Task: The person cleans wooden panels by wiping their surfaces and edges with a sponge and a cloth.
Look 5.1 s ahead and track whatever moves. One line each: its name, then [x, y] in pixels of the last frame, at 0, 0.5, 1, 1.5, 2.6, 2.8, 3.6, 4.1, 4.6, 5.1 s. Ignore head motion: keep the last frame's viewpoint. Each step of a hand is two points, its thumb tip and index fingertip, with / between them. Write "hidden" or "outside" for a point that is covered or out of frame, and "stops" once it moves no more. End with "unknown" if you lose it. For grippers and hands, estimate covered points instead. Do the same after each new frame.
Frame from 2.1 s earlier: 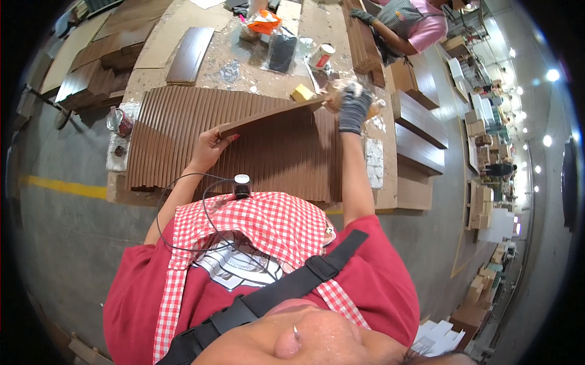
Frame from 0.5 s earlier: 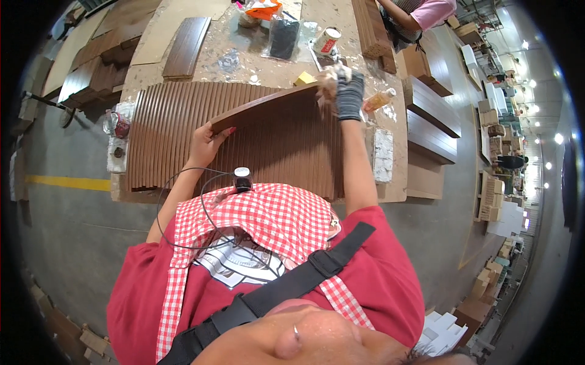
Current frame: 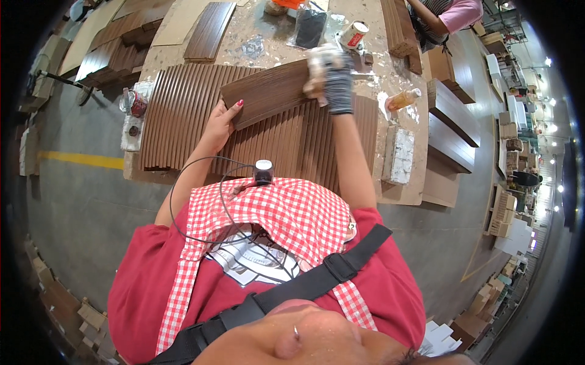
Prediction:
brown wooden panel: [270, 92] [271, 93] [274, 93] [309, 109] [279, 92] [333, 85] [349, 89] [301, 100] [346, 92] [298, 105]
stained white cloth: [320, 69] [289, 107] [304, 104] [376, 102] [301, 88] [272, 92] [278, 94] [368, 83] [272, 104] [359, 87]
left hand: [241, 102]/[242, 96] [224, 96]/[238, 97] [234, 99]/[239, 96] [257, 112]/[269, 117] [263, 110]/[267, 100] [257, 111]/[261, 103] [254, 121]/[260, 111] [257, 122]/[263, 110] [250, 124]/[259, 111] [256, 124]/[261, 111]
right hand: [324, 62]/[325, 54] [299, 97]/[304, 83] [323, 93]/[320, 89] [382, 105]/[378, 100] [313, 85]/[312, 72] [279, 98]/[279, 77] [291, 88]/[299, 84] [375, 79]/[380, 73] [288, 99]/[297, 86] [364, 80]/[375, 83]

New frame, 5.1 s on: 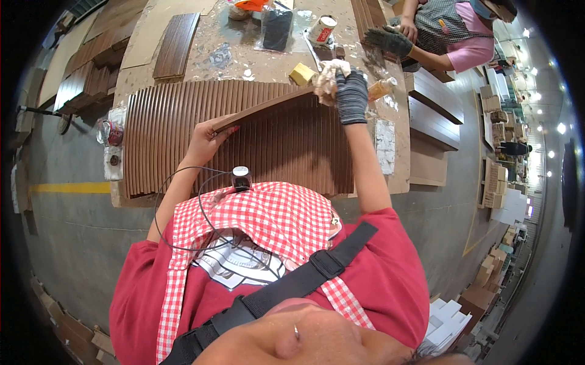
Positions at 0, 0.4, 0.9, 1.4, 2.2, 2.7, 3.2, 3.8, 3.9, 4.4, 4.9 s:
brown wooden panel: [270, 107] [275, 102] [290, 92] [291, 89] [268, 101] [246, 104] [251, 101] [255, 95] [252, 92] [265, 119] [258, 121]
stained white cloth: [329, 80] [355, 69] [214, 115] [201, 114] [328, 74] [272, 89] [285, 97] [324, 109] [341, 102] [392, 106] [377, 97]
left hand: [231, 131]/[234, 118] [234, 128]/[236, 116] [225, 123]/[224, 112] [223, 122]/[216, 101] [235, 127]/[236, 119] [215, 114]/[217, 107] [201, 107]/[218, 106] [208, 101]/[215, 97] [207, 104]/[211, 96] [215, 143]/[231, 129] [203, 143]/[198, 109]
right hand: [333, 72]/[344, 74] [368, 64]/[356, 58] [224, 109]/[227, 99] [207, 115]/[197, 97] [340, 70]/[342, 69] [273, 86]/[276, 79] [280, 102]/[281, 90] [338, 105]/[339, 99] [357, 101]/[357, 95] [407, 94]/[394, 80] [394, 87]/[376, 72]

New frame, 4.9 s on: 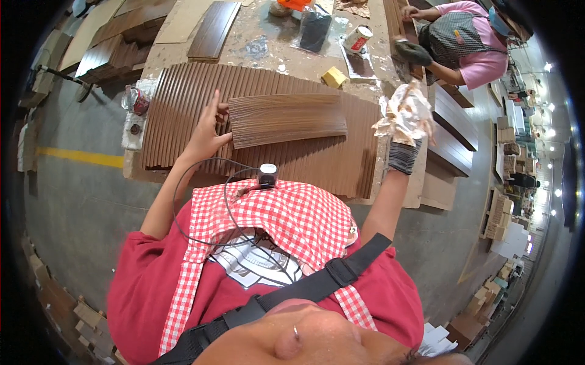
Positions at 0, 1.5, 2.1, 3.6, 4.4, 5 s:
brown wooden panel: [288, 119] [204, 21] [214, 26] stops
brown wooden panel: hidden hidden hidden [369, 137] [353, 138] [327, 97]
stained white cloth: [405, 114] [344, 133] [350, 129] hidden hidden hidden
left hand: [227, 131]/[229, 96] [176, 41]/[180, 44] [195, 33]/[198, 36] [315, 53]/[321, 52] [364, 90]/[359, 80] [271, 79]/[269, 64]
right hand: [423, 107]/[407, 90] [350, 135]/[359, 123] [357, 133]/[363, 120] unknown

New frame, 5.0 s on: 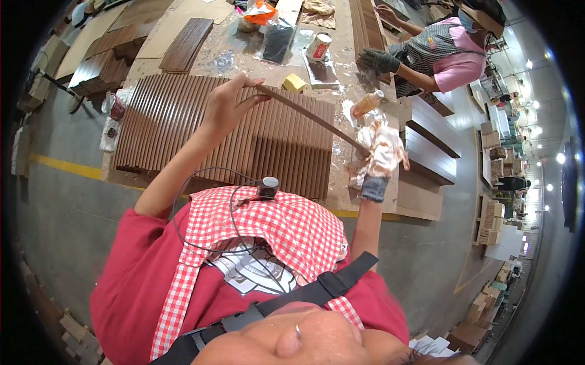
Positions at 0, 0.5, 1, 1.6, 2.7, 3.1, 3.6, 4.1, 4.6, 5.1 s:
brown wooden panel: [313, 117] [302, 112] [325, 112] [298, 116] [287, 118] [290, 119] [291, 119] [292, 125] [278, 120] [272, 101]
stained white cloth: hidden hidden [262, 113] [355, 121] [317, 140] [350, 149] [331, 149] [343, 131] [315, 117] [230, 136]
left hand: [260, 99]/[259, 84] [251, 113]/[243, 105] [249, 119]/[252, 107] [258, 119]/[259, 115] [241, 114]/[247, 116] [241, 115]/[246, 114] [241, 117]/[246, 114] [241, 136]/[246, 139] [234, 140]/[233, 143] [222, 125]/[230, 117]

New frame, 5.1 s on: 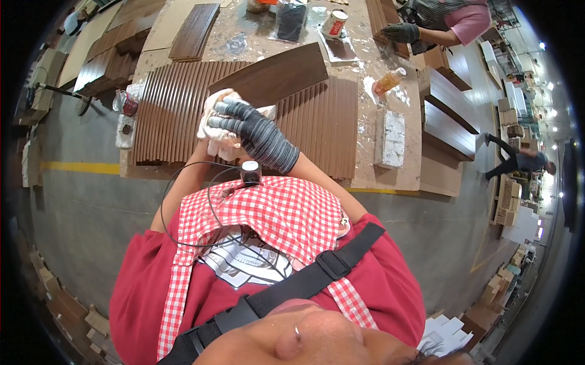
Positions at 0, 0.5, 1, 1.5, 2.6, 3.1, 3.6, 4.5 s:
brown wooden panel: [271, 79] [257, 97] [264, 95] [258, 94] [253, 100] [256, 93] [266, 94] [310, 127]
stained white cloth: [219, 123] [295, 82] [296, 108] [306, 104] [287, 132] [283, 154] stops
yellow sponge: [311, 61] [311, 61] [311, 61] [311, 61] [311, 61] [311, 61] [340, 90] [386, 147]
left hand: [222, 109]/[231, 100] [207, 100]/[228, 102] [215, 108]/[229, 107] [218, 108]/[224, 104] [202, 102]/[212, 109] [203, 101]/[210, 96] [202, 107]/[212, 102] [269, 109]/[275, 107]
right hand: [228, 135]/[212, 123] [310, 69]/[299, 65] [307, 96]/[303, 96] [325, 104]/[323, 91] [289, 142]/[282, 129] [338, 64]/[337, 53] [323, 54]/[327, 57] [397, 157]/[385, 141]

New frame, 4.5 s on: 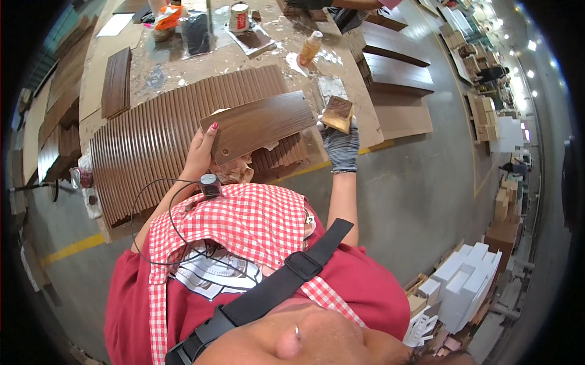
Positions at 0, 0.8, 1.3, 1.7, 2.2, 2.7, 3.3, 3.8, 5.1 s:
brown wooden panel: [259, 125] [262, 125] [263, 124] [262, 124] [263, 123] [264, 123] [257, 127] [212, 124] [221, 127]
yellow sponge: [337, 114] [284, 138] [321, 123] [319, 125] [266, 144] [336, 126] [346, 113] [290, 74] [268, 71]
left hand: [214, 125]/[219, 120] [215, 126]/[221, 133] [216, 127]/[222, 136] [215, 125]/[222, 127] [213, 126]/[219, 128] [216, 127]/[220, 129] [210, 130]/[214, 125] [168, 146]/[163, 135] [180, 151]/[179, 143]
right hand: [357, 118]/[339, 108] [283, 148]/[296, 131] [323, 130]/[334, 121] [319, 130]/[330, 122] [268, 150]/[276, 138] [336, 128]/[348, 123] [354, 115]/[353, 115] [309, 71]/[308, 62] [274, 70]/[280, 64]

